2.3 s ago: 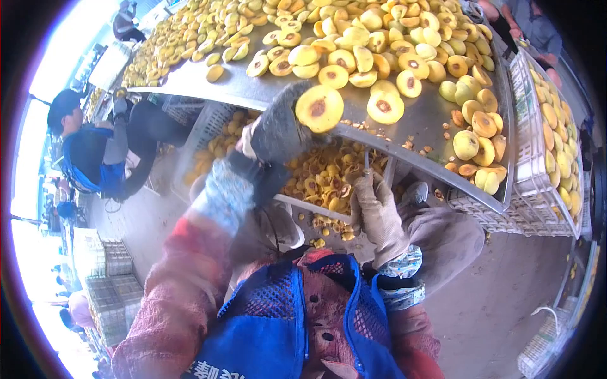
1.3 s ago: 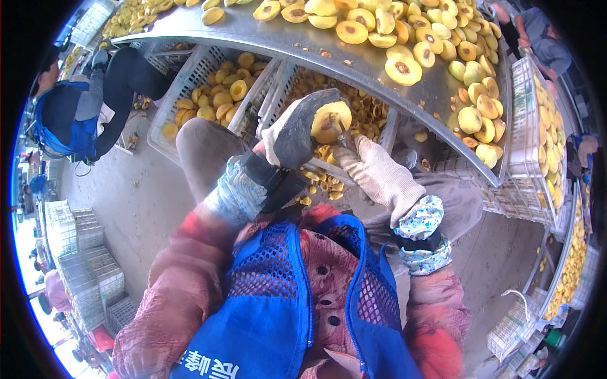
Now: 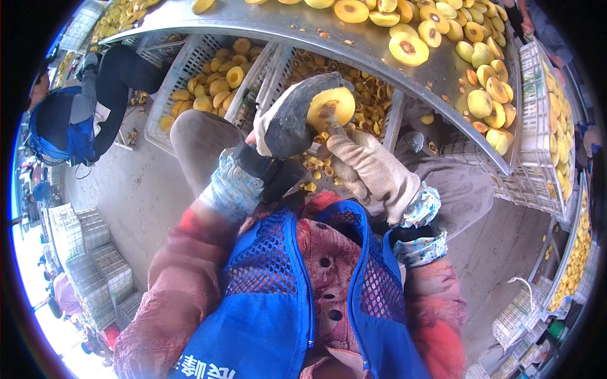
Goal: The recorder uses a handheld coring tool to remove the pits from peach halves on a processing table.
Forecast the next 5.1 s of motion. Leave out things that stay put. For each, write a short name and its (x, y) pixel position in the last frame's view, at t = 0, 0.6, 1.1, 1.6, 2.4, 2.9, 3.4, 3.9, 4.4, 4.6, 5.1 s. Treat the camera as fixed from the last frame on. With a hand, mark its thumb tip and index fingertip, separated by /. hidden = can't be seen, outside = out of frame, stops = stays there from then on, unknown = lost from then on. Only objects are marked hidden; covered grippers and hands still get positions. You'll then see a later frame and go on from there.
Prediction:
metal coring tool: (335, 128) (343, 124) (339, 118) (331, 114) (349, 100) (352, 99) (352, 99) (365, 101) (388, 120) (393, 134) (419, 124)
yellow peach half: (331, 108) (329, 117) (328, 116) (322, 120) (274, 91) (280, 88) (296, 80) (306, 93) hidden hidden hidden
yellow peach half: (408, 49) (408, 49) (408, 49) (408, 49) (408, 49) (408, 49) (408, 49) (408, 49) (408, 49) (410, 51) (397, 38)
left hand: (323, 121)/(337, 83) (332, 132)/(336, 99) (332, 130)/(320, 100) (340, 138)/(336, 131) (278, 110)/(270, 76) (273, 94)/(283, 61) (290, 101)/(290, 70) (321, 113)/(313, 92) outside (402, 48)/(409, 28) (372, 43)/(397, 34)
right hand: (334, 134)/(324, 151) (353, 137)/(355, 135) (344, 115)/(355, 124) (340, 115)/(346, 109) (355, 111)/(362, 104) (350, 117)/(361, 103) (342, 122)/(351, 108) (349, 123)/(353, 116) (369, 140)/(370, 132) (375, 146)/(375, 142) (399, 137)/(398, 128)

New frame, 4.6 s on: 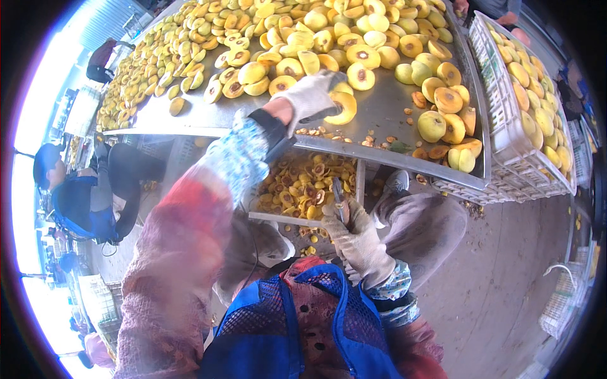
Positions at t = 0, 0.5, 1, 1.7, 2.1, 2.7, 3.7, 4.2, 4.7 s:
metal coring tool: (340, 198) (357, 183) (318, 158) (299, 194) (289, 200) (286, 209) (276, 204) (277, 193) (307, 195)
yellow peach half: (340, 108) (314, 107) (269, 195) (270, 196) (269, 197) (277, 199) (267, 191) (258, 188) (178, 171)
left hand: (337, 105)/(341, 79) (302, 116)/(323, 97) (291, 211)/(269, 171) (288, 205)/(267, 170) (292, 206)/(274, 172) (288, 210)/(272, 172) (290, 205)/(264, 166) (266, 191)/(269, 173) (172, 143)/(172, 136)
right hand: (323, 216)/(326, 210) (336, 204)/(340, 193) (302, 181)/(309, 168) (292, 216)/(308, 201) (286, 211)/(290, 202) (280, 218)/(292, 222) (288, 213)/(275, 227) (295, 199)/(280, 204) (302, 208)/(317, 197)

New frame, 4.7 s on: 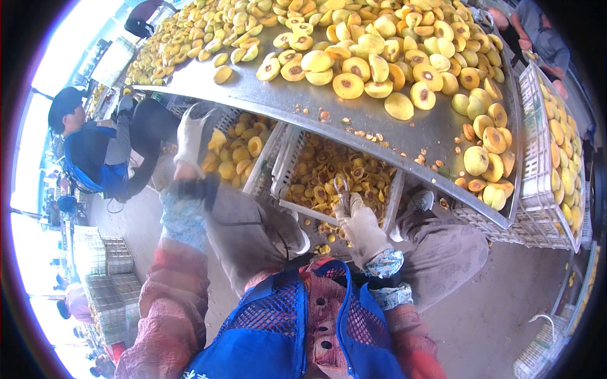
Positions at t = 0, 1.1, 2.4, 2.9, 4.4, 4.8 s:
metal coring tool: (343, 194) (357, 182) (335, 200) (365, 191) (362, 165) (345, 174)
yellow peach half: (348, 85) (318, 158) (330, 181) hidden hidden hidden
yellow peach half: (378, 89) (378, 89) (378, 89) (378, 89) (330, 156) (330, 165)
left hand: (215, 110)/(216, 102) (329, 172)/(317, 141) (344, 212)/(331, 154) (236, 129)/(236, 117) (345, 177)/(336, 142) (339, 176)/(333, 142)
right hand: (337, 206)/(352, 198) (348, 202)/(354, 196) (355, 200)/(334, 210) (365, 202)/(351, 214) (352, 182)/(353, 179) (343, 196)/(355, 188)

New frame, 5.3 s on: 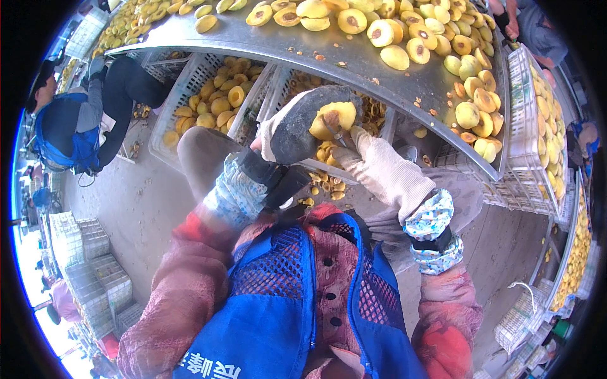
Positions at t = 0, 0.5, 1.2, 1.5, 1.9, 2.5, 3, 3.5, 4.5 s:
metal coring tool: (341, 135) (345, 110) (352, 135) (360, 124) (374, 119) (339, 113) (335, 128) (337, 142) (346, 135)
yellow peach half: (333, 120) (324, 91) hidden hidden hidden hidden hidden hidden hidden
yellow peach half: (316, 24) (316, 24) (313, 26) (325, 30) (321, 68) (318, 107) (322, 115) (327, 127) (335, 120)
left hand: (332, 137)/(344, 97) (347, 108)/(330, 70) (315, 24)/(304, 31) (329, 24)/(327, 29) (341, 86)/(339, 63) (330, 122)/(326, 90) (328, 133)/(330, 98) (301, 138)/(318, 107) (332, 128)/(337, 101)
right hand: (337, 152)/(342, 132) (364, 119)/(342, 134) (351, 148)/(352, 145) (358, 139)/(352, 140) (368, 133)/(366, 127) (339, 130)/(351, 122) (332, 147)/(346, 134) (340, 167)/(347, 150) (349, 147)/(338, 165)

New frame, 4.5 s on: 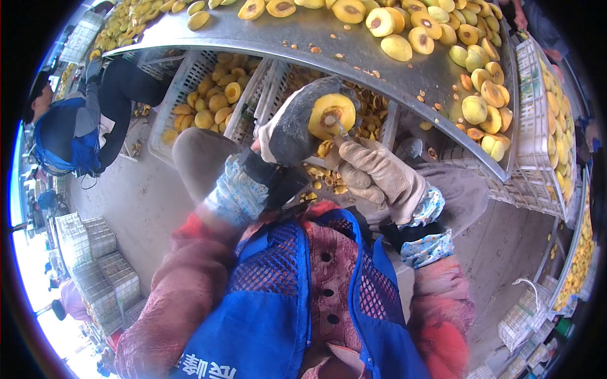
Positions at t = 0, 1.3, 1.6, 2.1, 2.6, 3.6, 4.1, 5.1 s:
metal coring tool: (341, 133) (364, 118) (371, 114) (359, 106) (362, 115) (352, 125) (345, 130) (348, 136)
yellow peach half: (281, 8) (280, 23) (286, 27) (339, 95) (344, 105) (347, 108) (343, 111) (348, 121)
left hand: (328, 124)/(333, 96) (288, 18)/(275, 10) (282, 27)/(291, 23) (331, 117)/(337, 91) (352, 122)/(342, 77) (352, 139)/(347, 89) (339, 138)/(343, 89) (342, 135)/(358, 102)
right hand: (344, 146)/(334, 165) (362, 128)/(349, 138) (365, 128)/(352, 134) (350, 128)/(353, 115) (353, 135)/(363, 128) (345, 145)/(353, 138) (344, 152)/(346, 147) (348, 149)/(340, 166)

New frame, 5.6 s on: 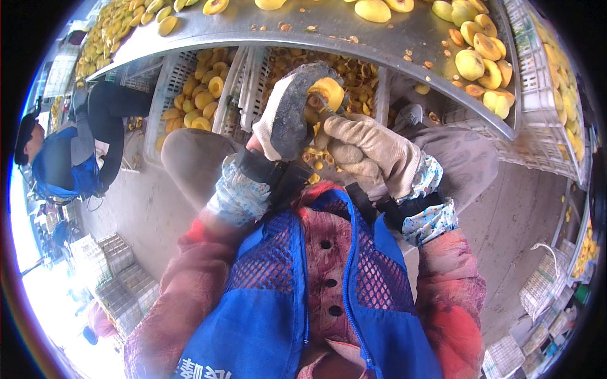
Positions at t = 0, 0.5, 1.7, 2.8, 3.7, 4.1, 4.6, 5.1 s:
metal coring tool: (325, 113) (328, 113) (349, 96) (333, 79) (335, 108) (316, 105) (361, 106) (372, 100)
yellow peach half: (324, 97) (322, 94) (150, 102) hidden hidden hidden hidden hidden
yellow peach half: (270, 3) (270, 3) (270, 3) (280, 57) (307, 97) (317, 73) hidden hidden
left hand: (324, 123)/(329, 78) (334, 123)/(314, 73) (149, 77)/(150, 69) (289, 63)/(275, 36) (306, 106)/(317, 66) (319, 97)/(307, 52) (185, 62)/(184, 55) outside
right hand: (332, 123)/(324, 146) (336, 118)/(325, 138) (342, 116)/(337, 109) (328, 95)/(330, 98) (333, 127)/(340, 114) (327, 116)/(311, 145) (351, 119)/(344, 127) (368, 107)/(351, 113)

